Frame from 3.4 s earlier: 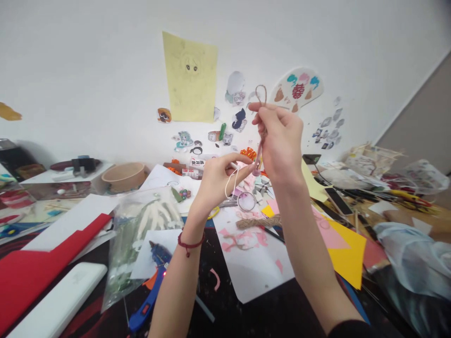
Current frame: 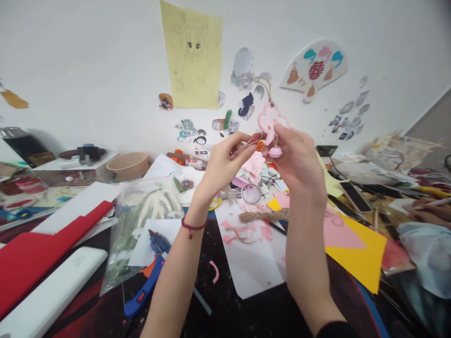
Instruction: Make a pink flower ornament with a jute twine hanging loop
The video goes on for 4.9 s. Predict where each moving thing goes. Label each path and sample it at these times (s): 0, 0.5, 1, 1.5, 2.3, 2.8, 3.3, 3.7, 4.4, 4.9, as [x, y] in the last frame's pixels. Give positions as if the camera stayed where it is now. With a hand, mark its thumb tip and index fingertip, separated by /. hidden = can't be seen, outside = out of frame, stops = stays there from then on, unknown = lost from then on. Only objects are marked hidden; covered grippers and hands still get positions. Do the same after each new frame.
pink flower ornament with jute loop: [271, 122] [275, 129] [300, 116] [287, 122] [290, 115] [288, 116] [283, 118] [278, 119] [271, 122] [270, 120]
left hand: [258, 146]/[257, 147] [255, 142]/[254, 145] [261, 143]/[261, 142] [267, 146]/[268, 144] [276, 146]/[274, 155] [271, 146]/[267, 152] [271, 146]/[269, 149] [274, 145]/[273, 149] [268, 142]/[266, 149] [264, 141]/[262, 144]
right hand: [273, 121]/[270, 142] [275, 127]/[276, 147] [301, 118]/[299, 137] [291, 120]/[292, 148] [302, 115]/[295, 152] [298, 116]/[296, 150] [291, 121]/[290, 151] [293, 120]/[285, 153] [275, 130]/[287, 117] [266, 138]/[266, 137]

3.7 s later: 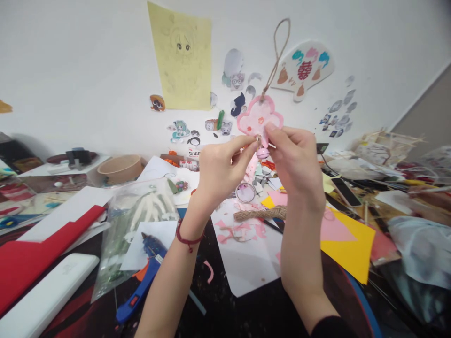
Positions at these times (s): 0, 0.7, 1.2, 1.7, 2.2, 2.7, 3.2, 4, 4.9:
pink flower ornament with jute loop: [260, 119] [255, 122] [255, 120] [258, 122] [258, 123] [259, 126] [259, 129] [257, 132] [236, 147]
beige tassel with cream cord: hidden hidden hidden hidden hidden [230, 196] [251, 199] [244, 199] [224, 207]
left hand: [259, 144]/[259, 148] [254, 141]/[252, 148] [249, 141]/[249, 144] [252, 143]/[252, 145] [255, 144]/[251, 148] [258, 147]/[254, 153] [253, 140]/[248, 152] [254, 157]/[249, 162] [256, 158]/[243, 157]
right hand: [272, 119]/[269, 152] [259, 130]/[270, 116] [252, 138]/[251, 136] [253, 139]/[254, 140] [261, 135]/[263, 138] [267, 129]/[267, 130] [267, 130]/[270, 132] [268, 126]/[268, 130] [242, 147]/[247, 146]

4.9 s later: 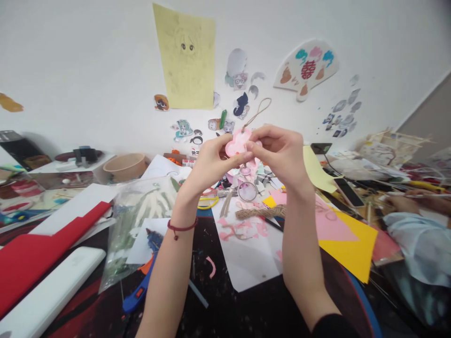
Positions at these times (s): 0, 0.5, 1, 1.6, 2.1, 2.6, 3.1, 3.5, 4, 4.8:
pink flower ornament with jute loop: [240, 145] [231, 135] [218, 136] [225, 137] [222, 136] [221, 137] [222, 138] [240, 126] [281, 107] [282, 132]
beige tassel with cream cord: [227, 203] [227, 201] [234, 207] [217, 206] [223, 209] [218, 211] [217, 216] [211, 215] [215, 198] [203, 219]
left hand: [259, 156]/[246, 155] [238, 143]/[230, 150] [229, 144]/[212, 153] [237, 144]/[223, 154] [236, 143]/[219, 155] [232, 146]/[222, 151] [236, 143]/[226, 148] [247, 134]/[235, 143] [262, 143]/[254, 150] [268, 164]/[258, 167]
right hand: [245, 145]/[251, 144] [236, 169]/[232, 146] [230, 177]/[227, 171] [231, 176]/[229, 171] [223, 178]/[228, 174] [224, 183]/[228, 175] [229, 142]/[230, 141] [245, 129]/[247, 133] [285, 110]/[286, 121] [262, 146]/[266, 153]

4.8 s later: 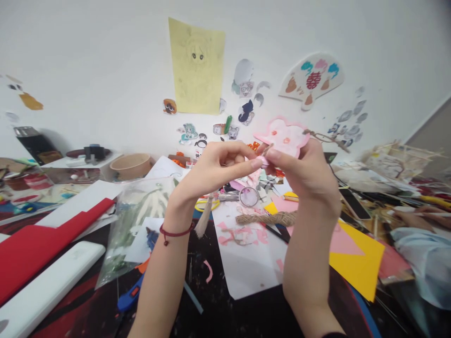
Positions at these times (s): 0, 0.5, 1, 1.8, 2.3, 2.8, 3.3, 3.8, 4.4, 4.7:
pink flower ornament with jute loop: [283, 138] [287, 144] [292, 147] [280, 152] [284, 141] [270, 147] [260, 163] [268, 133] [271, 77] [264, 91]
beige tassel with cream cord: [204, 218] [202, 215] [206, 212] [198, 211] [193, 214] [214, 209] [217, 211] [223, 198] [246, 178] [226, 213]
left hand: [270, 167]/[259, 170] [259, 166]/[246, 171] [256, 167]/[248, 169] [250, 161]/[247, 163] [237, 131]/[245, 153] [226, 113]/[247, 130] [225, 113]/[246, 124] [234, 128]/[250, 142] [259, 135]/[261, 145] [242, 148]/[231, 141]
right hand: [263, 151]/[268, 157] [256, 162]/[273, 167] [257, 163]/[263, 146] [249, 154]/[249, 157] [249, 153]/[252, 156] [243, 161]/[243, 147] [232, 176]/[228, 162] [245, 147]/[250, 151] [248, 103]/[263, 112] [236, 116]/[250, 126]

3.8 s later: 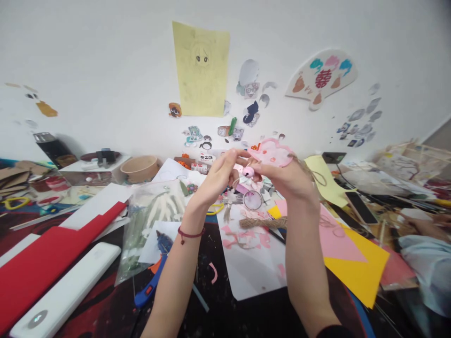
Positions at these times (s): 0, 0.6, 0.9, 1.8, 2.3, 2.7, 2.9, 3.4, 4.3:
pink flower ornament with jute loop: [271, 153] [274, 105] [266, 125] [263, 130] [271, 144] [267, 150] [267, 149] [263, 151] [253, 154]
beige tassel with cream cord: [228, 212] [248, 198] [230, 234] hidden hidden hidden hidden hidden hidden
left hand: [238, 147]/[253, 156] [262, 157]/[264, 164] [245, 172]/[235, 162] [234, 157]/[237, 152] [234, 161]/[237, 157] [236, 158]/[238, 159] [237, 159]/[238, 159] [233, 157]/[235, 156] [235, 161]/[239, 158]
right hand: [249, 166]/[253, 168] [251, 131]/[265, 138] [239, 150]/[253, 155] [246, 142]/[248, 148] [253, 151]/[252, 158] [250, 152]/[251, 159] [249, 153]/[252, 159] [246, 154]/[248, 160] [243, 156]/[243, 159]

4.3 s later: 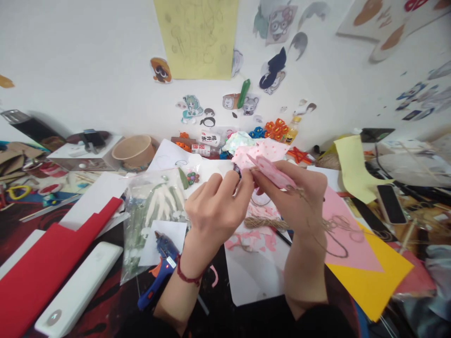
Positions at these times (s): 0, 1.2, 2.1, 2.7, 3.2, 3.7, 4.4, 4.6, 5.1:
pink flower ornament with jute loop: [273, 172] [275, 154] [269, 157] [262, 162] [262, 162] [270, 158] [287, 163] [277, 162] [275, 158]
left hand: [242, 177]/[250, 175] [247, 180]/[250, 172] [246, 179]/[243, 181] [244, 178]/[239, 184] [244, 179]/[240, 183] [242, 177]/[240, 180] [254, 172]/[246, 180] [245, 171]/[242, 172] [242, 176]/[249, 173]
right hand: [256, 173]/[255, 178] [259, 165]/[261, 177] [256, 167]/[258, 175] [252, 171]/[256, 174] [252, 171]/[254, 174] [256, 168]/[255, 174] [263, 171]/[258, 166] [260, 165]/[252, 164] [261, 163]/[255, 168]

